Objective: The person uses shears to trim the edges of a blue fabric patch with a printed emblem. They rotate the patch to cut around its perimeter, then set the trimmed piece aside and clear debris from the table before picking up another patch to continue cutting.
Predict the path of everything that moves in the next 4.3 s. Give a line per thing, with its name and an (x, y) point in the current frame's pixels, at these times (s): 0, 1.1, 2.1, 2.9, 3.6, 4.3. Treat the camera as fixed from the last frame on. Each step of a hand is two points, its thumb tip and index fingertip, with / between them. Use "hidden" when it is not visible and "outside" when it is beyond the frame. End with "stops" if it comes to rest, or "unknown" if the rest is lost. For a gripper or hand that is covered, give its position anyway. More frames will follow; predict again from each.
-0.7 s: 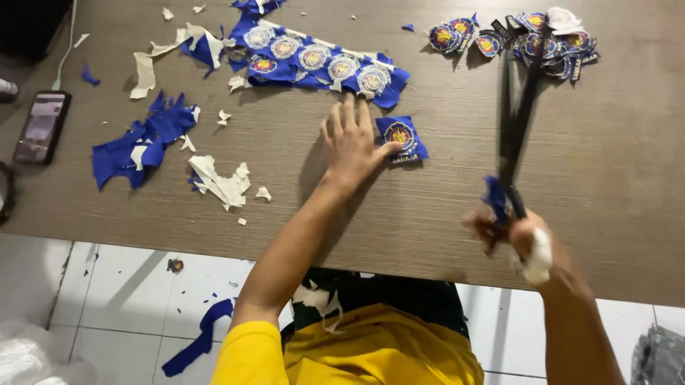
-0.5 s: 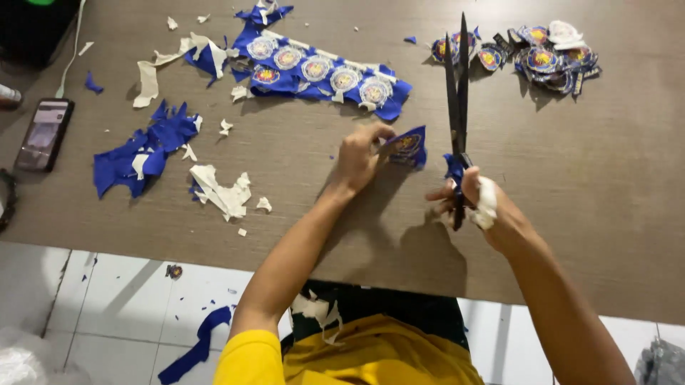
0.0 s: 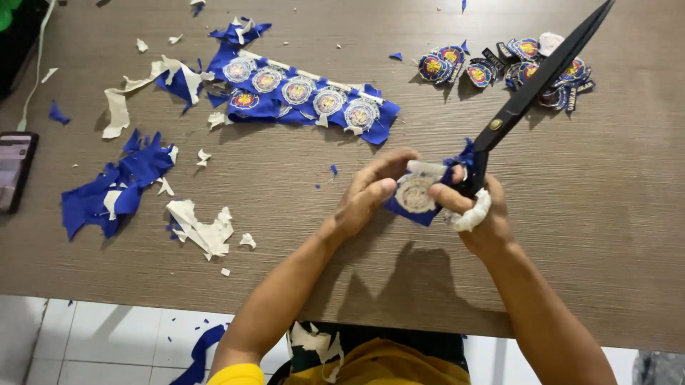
large black shears with cloth-wrapped handles: (501, 121) (453, 141) (420, 167) (466, 158) (500, 154) (518, 158)
blue fabric patch with emblem: (416, 194) (401, 217) (356, 169) (368, 171) (428, 197) (426, 198)
left hand: (399, 186)/(421, 157) (413, 193)/(417, 185) (347, 146)/(348, 146) (353, 157)/(352, 135) (420, 205)/(417, 187) (431, 215)/(427, 199)
right hand: (436, 179)/(445, 171) (406, 202)/(420, 194) (422, 214)/(465, 203) (452, 215)/(470, 211) (445, 193)/(465, 197) (451, 188)/(472, 195)

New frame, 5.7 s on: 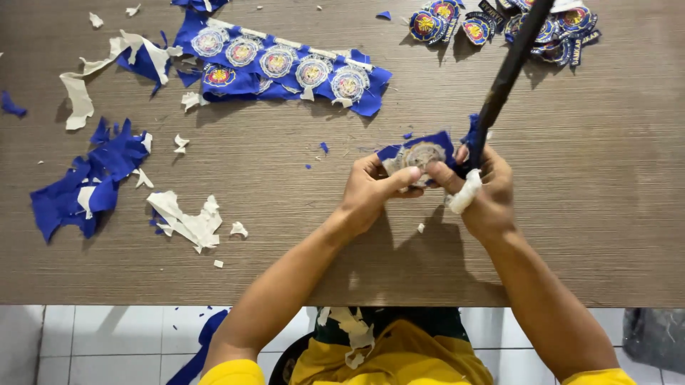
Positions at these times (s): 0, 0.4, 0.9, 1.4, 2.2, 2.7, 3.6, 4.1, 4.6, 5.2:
large black shears with cloth-wrapped handles: (491, 109) (470, 114) (525, 106) (491, 170) (461, 259) (465, 277) (456, 276) (458, 264) (456, 259) (455, 259)
blue fabric patch with emblem: (420, 159) (414, 176) (407, 167) (365, 131) (391, 147) (398, 135) (443, 168) (425, 165) (425, 175) (425, 175)
left hand: (422, 171)/(416, 159) (353, 125)/(364, 122) (415, 171)/(413, 152) (387, 152)/(383, 145) (404, 171)/(409, 165) (397, 168)/(395, 143) (408, 183)/(405, 158) (415, 189)/(415, 171) (415, 195)/(406, 155) (414, 193)/(404, 156)
right hand: (437, 162)/(459, 162) (419, 175)/(442, 169) (461, 138)/(480, 145) (515, 252)/(462, 235) (491, 333)/(460, 320) (491, 343)/(467, 342) (473, 341)/(459, 339) (464, 310)/(461, 329) (458, 328)/(465, 328) (451, 318)/(466, 331)

